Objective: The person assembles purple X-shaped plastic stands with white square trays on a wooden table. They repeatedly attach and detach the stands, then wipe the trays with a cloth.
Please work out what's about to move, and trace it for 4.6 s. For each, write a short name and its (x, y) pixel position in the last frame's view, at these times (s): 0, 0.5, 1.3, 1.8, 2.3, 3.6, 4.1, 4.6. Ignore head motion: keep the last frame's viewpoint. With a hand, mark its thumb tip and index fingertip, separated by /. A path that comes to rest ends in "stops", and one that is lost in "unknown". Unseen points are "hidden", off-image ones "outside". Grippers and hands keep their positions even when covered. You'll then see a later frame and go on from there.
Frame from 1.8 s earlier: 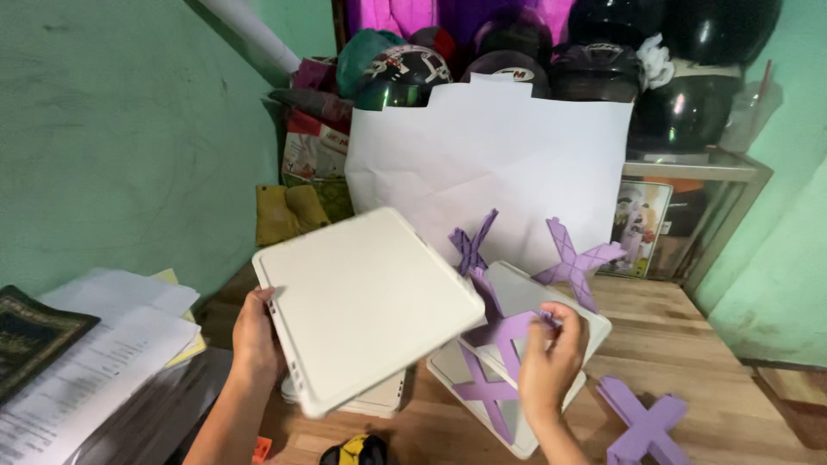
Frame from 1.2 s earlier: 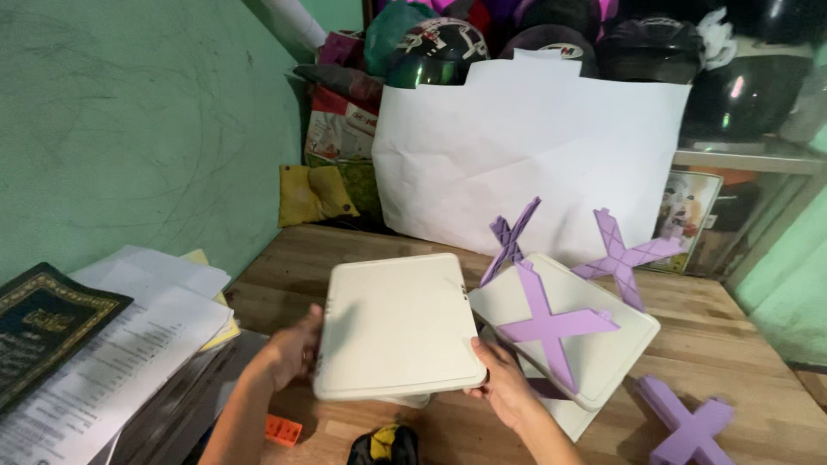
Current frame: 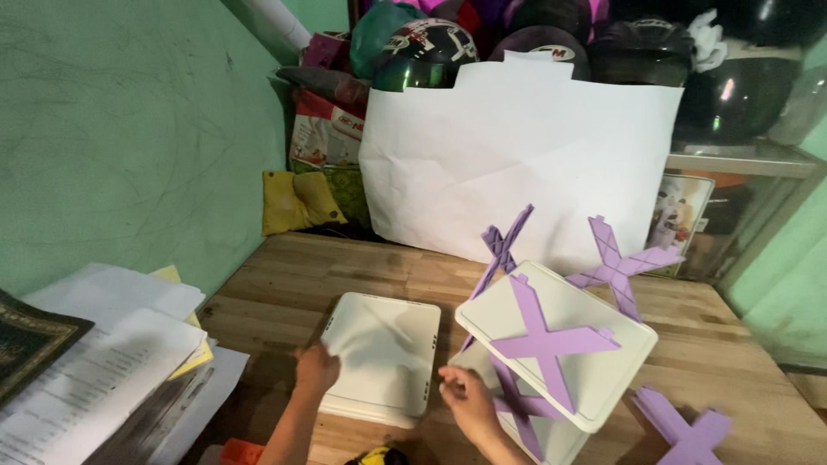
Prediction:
two-tier white tray rack with purple supports: (553, 355) (553, 355) (571, 353) (577, 358) (575, 361) (549, 368) (543, 358) (543, 358)
purple X-shaped stand: (543, 345) (543, 345) (580, 307) (605, 295) (614, 298) (585, 355) (595, 329) (734, 354)
purple X-shaped stand: (501, 251) (501, 251) (495, 248) (488, 259) (493, 258) (482, 282) stops
purple X-shaped stand: (615, 269) (615, 269) (599, 254) (599, 253) (600, 257) (579, 259) stops
left hand: (335, 354)/(323, 346) (480, 357)/(474, 321) (537, 347)/(531, 321) (572, 341)/(548, 318) (580, 339)/(558, 327) (565, 375)/(542, 355) (564, 367)/(543, 341) (680, 402)/(665, 376)
right hand: (441, 386)/(439, 370) (540, 378)/(539, 377) (599, 360)/(604, 357) (631, 344)/(638, 346) (617, 351)/(642, 344) (593, 392)/(624, 383) (597, 374)/(621, 364) (737, 409)/(771, 398)

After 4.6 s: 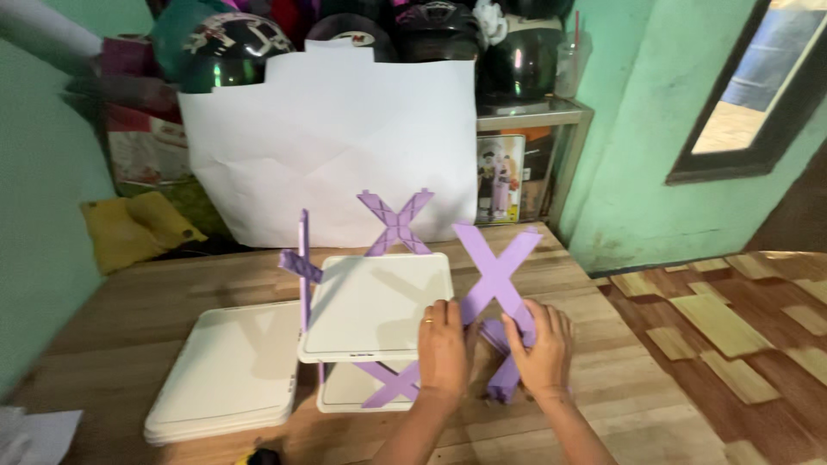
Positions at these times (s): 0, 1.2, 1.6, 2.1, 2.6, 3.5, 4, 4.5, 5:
two-tier white tray rack with purple supports: (377, 323) (377, 323) (377, 323) (389, 320) (384, 324) (399, 313) (393, 322) stops
purple X-shaped stand: (496, 276) (524, 355) (514, 359) stops
purple X-shaped stand: (304, 269) (304, 269) (304, 269) (304, 269) (301, 272) (328, 290) (360, 313) (378, 323) (379, 324)
purple X-shaped stand: (395, 225) (395, 225) (395, 225) (395, 225) (395, 225) (361, 222) (331, 236) (326, 248) (326, 248)
left hand: (472, 326)/(458, 309) (526, 380)/(499, 363) (462, 327)/(453, 313) (311, 330)/(288, 313) (324, 326)/(303, 297) (352, 326)/(346, 317) (389, 354)/(385, 343) (356, 348)/(351, 342) (364, 356)/(344, 338)
right hand: (507, 318)/(525, 303) (540, 370)/(557, 364) (504, 328)/(508, 314) (379, 368)/(377, 334) (399, 363)/(362, 349) (441, 344)/(425, 326) (456, 323)/(446, 304) (440, 325)/(434, 315) (391, 357)/(410, 339)

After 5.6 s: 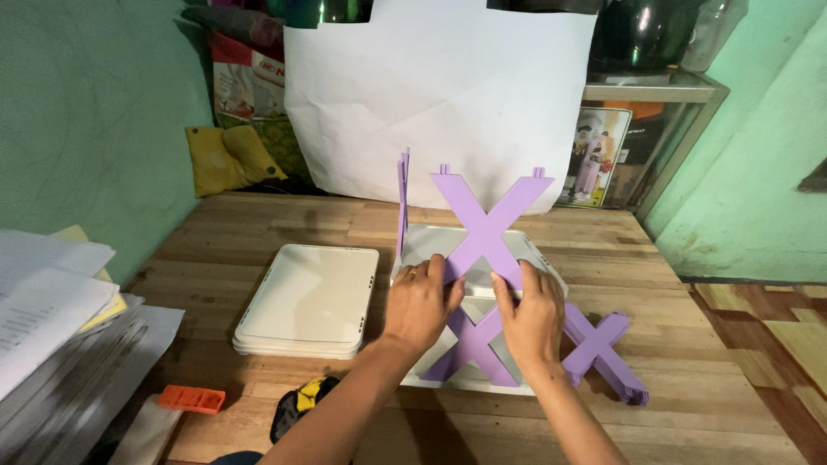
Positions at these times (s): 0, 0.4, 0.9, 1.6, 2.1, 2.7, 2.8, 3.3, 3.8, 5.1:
two-tier white tray rack with purple supports: (476, 287) (476, 288) (478, 287) (478, 288) (476, 285) (475, 286) (474, 287) (467, 285) (458, 291) (458, 291)
purple X-shaped stand: (483, 234) (486, 238) (487, 233) (487, 230) (482, 227) (485, 228) (482, 232) (491, 238) (481, 257) (600, 342)
purple X-shaped stand: (403, 200) (407, 205) (407, 204) (408, 204) (403, 203) (408, 202) (406, 204) (400, 205) (396, 217) (396, 217)
left hand: (461, 281)/(439, 276) (466, 278)/(442, 276) (469, 270)/(444, 270) (470, 267)/(443, 267) (470, 262)/(441, 267) (466, 266)/(441, 267) (465, 270)/(438, 271) (469, 272)/(443, 271) (462, 288)/(436, 283) (594, 373)/(566, 350)
right hand: (495, 282)/(520, 268) (494, 280)/(517, 266) (495, 275)/(519, 261) (494, 269)/(518, 258) (493, 269)/(517, 252) (492, 268)/(516, 253) (491, 274)/(515, 258) (494, 275)/(521, 264) (482, 295)/(506, 286) (605, 374)/(630, 360)

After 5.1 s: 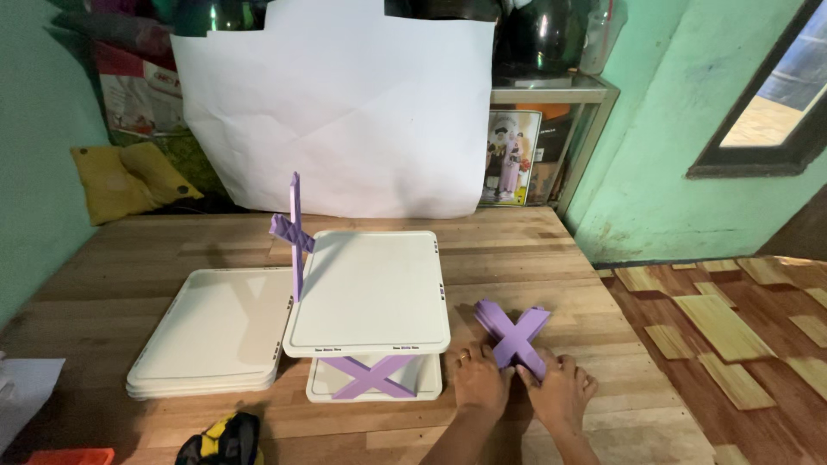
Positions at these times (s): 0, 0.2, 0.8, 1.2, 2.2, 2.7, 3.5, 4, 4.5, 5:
two-tier white tray rack with purple supports: (370, 305) (370, 305) (372, 307) (373, 307) (403, 293) (395, 305) (380, 295) (387, 308) stops
purple X-shaped stand: (514, 340) (511, 337) (497, 349) (497, 349) (497, 349) (497, 349) (497, 349) (497, 349) (497, 349) hidden
purple X-shaped stand: (295, 235) (295, 235) (286, 236) (294, 243) (368, 287) (375, 286) (367, 242) (377, 255) (383, 254) (451, 264)
left hand: (509, 371)/(483, 352) (511, 342)/(495, 329) (314, 284)/(311, 283) (289, 300)/(280, 286) (357, 324)/(361, 316) (345, 324)/(326, 304) (341, 290)/(318, 274) (356, 296)/(334, 289) (360, 298)/(335, 282) (428, 319)/(409, 291)
right hand: (521, 370)/(544, 353) (516, 342)/(535, 324) (352, 347)/(354, 317) (323, 369)/(304, 338) (384, 342)/(393, 302) (379, 322)/(399, 306) (370, 289)/(392, 270) (381, 294)/(402, 276) (387, 298)/(409, 280) (466, 310)/(488, 292)

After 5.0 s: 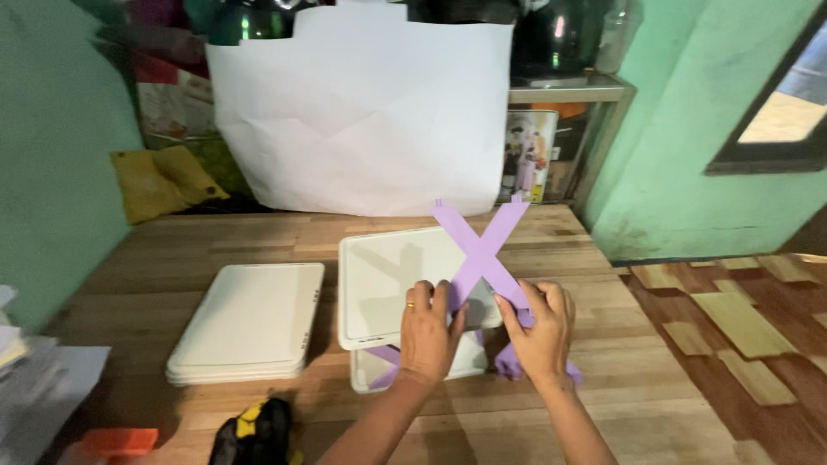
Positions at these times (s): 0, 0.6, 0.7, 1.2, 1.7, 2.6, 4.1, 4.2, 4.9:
two-tier white tray rack with purple supports: (413, 300) (413, 300) (413, 300) (413, 300) (417, 298) (392, 290) (387, 288) (387, 287) (392, 304)
purple X-shaped stand: (482, 257) (566, 307) (555, 317) (539, 331) (533, 336) stops
left hand: (463, 308)/(444, 281) (548, 348)/(536, 323) (540, 354)/(527, 328) (528, 366)/(509, 341) (479, 373)/(478, 360) (334, 291)/(351, 295) (331, 288)/(347, 300) (329, 288)/(346, 300) (317, 308)/(331, 310)
right hand: (498, 300)/(521, 282) (580, 346)/(598, 338) (571, 353)/(587, 345) (554, 365)/(571, 355) (483, 346)/(485, 334) (419, 286)/(397, 290) (408, 283)/(401, 300) (409, 285)/(398, 298) (427, 366)/(423, 355)

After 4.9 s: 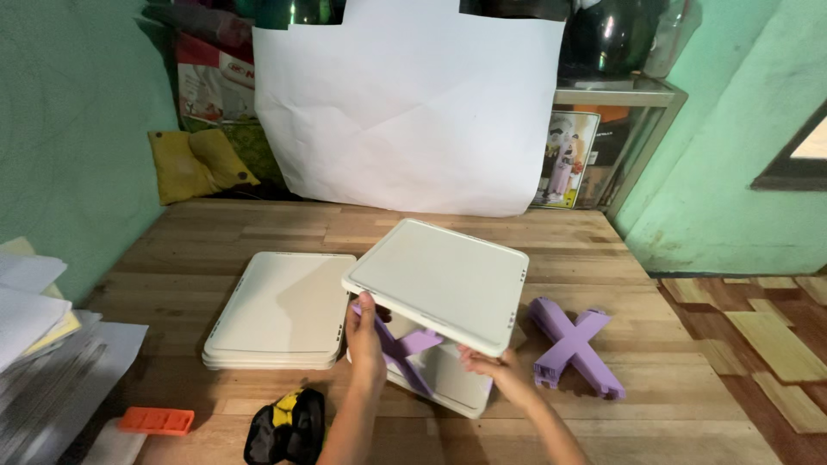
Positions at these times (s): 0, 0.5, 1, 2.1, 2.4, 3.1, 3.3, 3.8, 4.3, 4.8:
left hand: (363, 298)/(375, 301) (364, 305)/(363, 300) (363, 322)/(354, 321) (406, 294)/(423, 293) (405, 289)/(427, 302) (401, 288)/(417, 303) (399, 289)/(416, 304) (390, 294)/(406, 311) (379, 305)/(385, 303) (371, 308)/(377, 309)
right hand: (468, 363)/(463, 351) (513, 339)/(520, 315) (483, 355)/(502, 327) (503, 299)/(474, 298) (498, 295)/(471, 297) (492, 290)/(471, 311) (491, 297)/(473, 313) (472, 327)/(459, 331) (511, 335)/(520, 313) (515, 333)/(529, 298)

